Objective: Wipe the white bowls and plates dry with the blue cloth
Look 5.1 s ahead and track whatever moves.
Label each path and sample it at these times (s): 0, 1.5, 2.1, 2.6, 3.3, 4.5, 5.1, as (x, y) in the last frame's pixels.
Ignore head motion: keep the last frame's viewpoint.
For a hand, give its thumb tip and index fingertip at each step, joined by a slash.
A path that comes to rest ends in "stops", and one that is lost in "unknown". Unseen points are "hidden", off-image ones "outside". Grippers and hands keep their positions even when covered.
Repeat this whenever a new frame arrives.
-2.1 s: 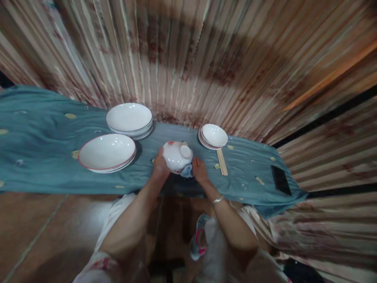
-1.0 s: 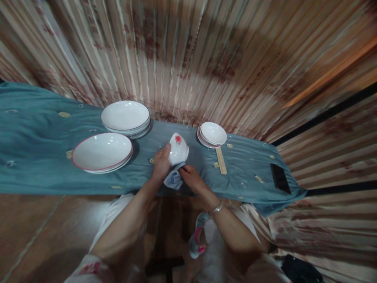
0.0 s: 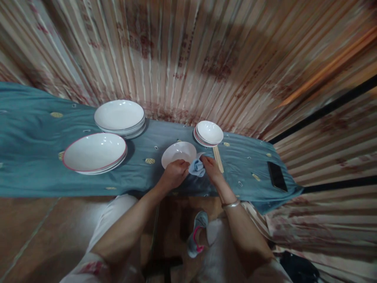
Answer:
white bowl with red flower pattern: (179, 155) (185, 159) stops
light blue cloth: (197, 167) (189, 160) (175, 162) (181, 149) (193, 157) (207, 183) (201, 180)
left hand: (190, 168)/(190, 172) (173, 157)/(174, 153) (172, 157)/(175, 152) (172, 156)/(176, 151) (173, 156)/(175, 151) (172, 155)/(172, 152) (174, 159)/(171, 157)
right hand: (198, 155)/(199, 165) (191, 162)/(189, 154) (177, 167)/(168, 166) (184, 153)/(179, 150) (195, 163)/(192, 165) (198, 169)/(207, 178) (196, 165)/(205, 174)

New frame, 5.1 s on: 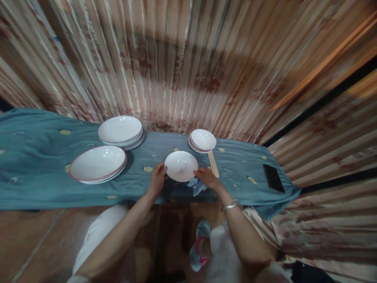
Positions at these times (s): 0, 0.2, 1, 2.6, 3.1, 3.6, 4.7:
white bowl with red flower pattern: (181, 166) (186, 158) (207, 133) (205, 136) stops
light blue cloth: (197, 186) (200, 179) (208, 155) (204, 157) (203, 158) (193, 166) (125, 191)
left hand: (170, 166)/(167, 164) (176, 162)/(171, 157) (195, 135)/(195, 130) (193, 136)/(194, 133) (193, 136)/(189, 131) (169, 155)/(166, 147) (85, 166)/(71, 159)
right hand: (192, 171)/(200, 179) (198, 163)/(205, 172) (215, 144)/(211, 146) (209, 145)/(210, 149) (210, 145)/(210, 150) (197, 154)/(197, 153) (117, 176)/(121, 158)

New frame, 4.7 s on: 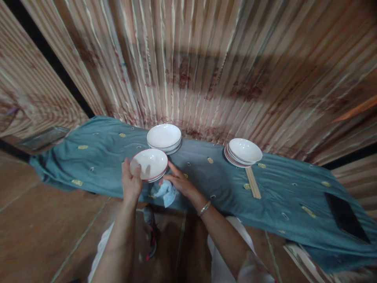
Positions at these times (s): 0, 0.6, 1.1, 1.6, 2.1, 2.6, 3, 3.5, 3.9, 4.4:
light blue cloth: (166, 192) (168, 191) (205, 193) (224, 195) (232, 196) (217, 166) (213, 171) (208, 170) (202, 168) (204, 158)
white bowl with red rim: (150, 164) (147, 162) (185, 160) (209, 169) stops
left hand: (139, 164)/(128, 157) (134, 170)/(122, 156) (172, 170)/(164, 152) (196, 175)/(195, 160) (198, 176)/(197, 161) (200, 169)/(199, 164) (200, 167)/(201, 164) unknown
right hand: (162, 177)/(163, 161) (162, 175)/(163, 157) (201, 175)/(198, 158) (221, 178)/(218, 169) (230, 178)/(228, 173) (223, 165)/(222, 157) (223, 169)/(215, 163) (213, 179)/(207, 175) (205, 179)/(196, 170) (202, 170)/(198, 161)

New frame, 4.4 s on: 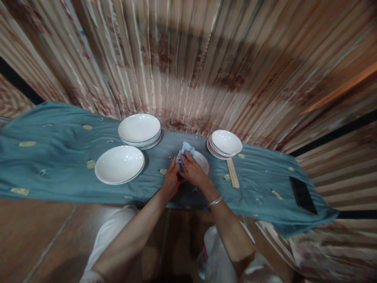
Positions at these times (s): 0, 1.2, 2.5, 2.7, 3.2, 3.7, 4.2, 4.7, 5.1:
light blue cloth: (186, 153) (203, 166) (191, 159) (196, 154) (199, 155) (205, 160) (207, 164) (203, 169) (192, 172)
white bowl with red rim: (193, 165) (196, 165) (199, 167) (200, 167) (200, 169) (200, 170) (201, 169) (200, 169) (200, 166)
right hand: (183, 165)/(180, 155) (203, 175)/(200, 177) (190, 172)/(185, 158) (193, 168)/(188, 154) (200, 161)/(198, 149) (205, 163)/(205, 153) (209, 170)/(206, 159) (206, 178)/(199, 171) (196, 180)/(189, 173)

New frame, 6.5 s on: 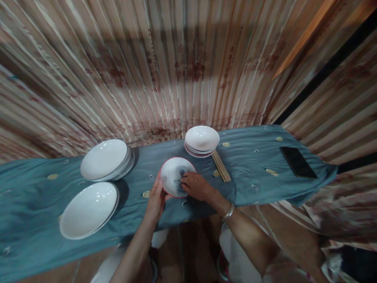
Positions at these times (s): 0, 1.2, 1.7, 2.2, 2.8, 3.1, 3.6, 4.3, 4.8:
light blue cloth: (181, 176) (173, 174) (171, 181) (173, 184) (173, 176) (176, 160) (188, 170) (187, 169) (191, 171)
white bowl with red rim: (178, 177) (184, 178) stops
left hand: (165, 177)/(162, 170) (172, 182)/(167, 171) (162, 180)/(168, 171) unknown
right hand: (181, 185)/(181, 187) (168, 166)/(174, 173) (166, 179)/(170, 180) (168, 176)/(174, 180) (172, 173)/(170, 168) (176, 170)/(169, 163) (192, 165)/(192, 166) (190, 175)/(185, 172) (190, 179)/(188, 180)

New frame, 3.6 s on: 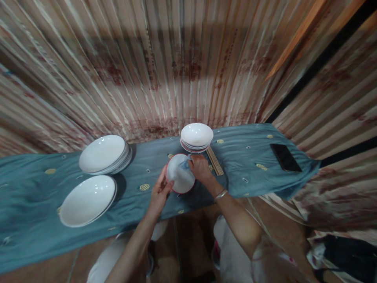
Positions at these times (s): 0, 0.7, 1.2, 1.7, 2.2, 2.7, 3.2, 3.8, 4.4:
light blue cloth: (184, 165) (182, 163) (186, 166) (181, 182) (172, 181) (167, 172) (172, 166) (172, 173) (185, 169)
left hand: (175, 179)/(166, 165) (174, 180)/(166, 165) (174, 180)/(166, 165) (169, 176)/(166, 165) (166, 175)/(167, 166) (167, 177)/(168, 170) (172, 182)/(168, 167) stops
right hand: (188, 160)/(187, 162) (185, 169)/(180, 166) (185, 173)/(183, 174) (178, 190)/(178, 189) (167, 186)/(167, 186) (166, 167)/(172, 173) (169, 161)/(175, 168) (170, 179)/(168, 181) (186, 176)/(182, 176)

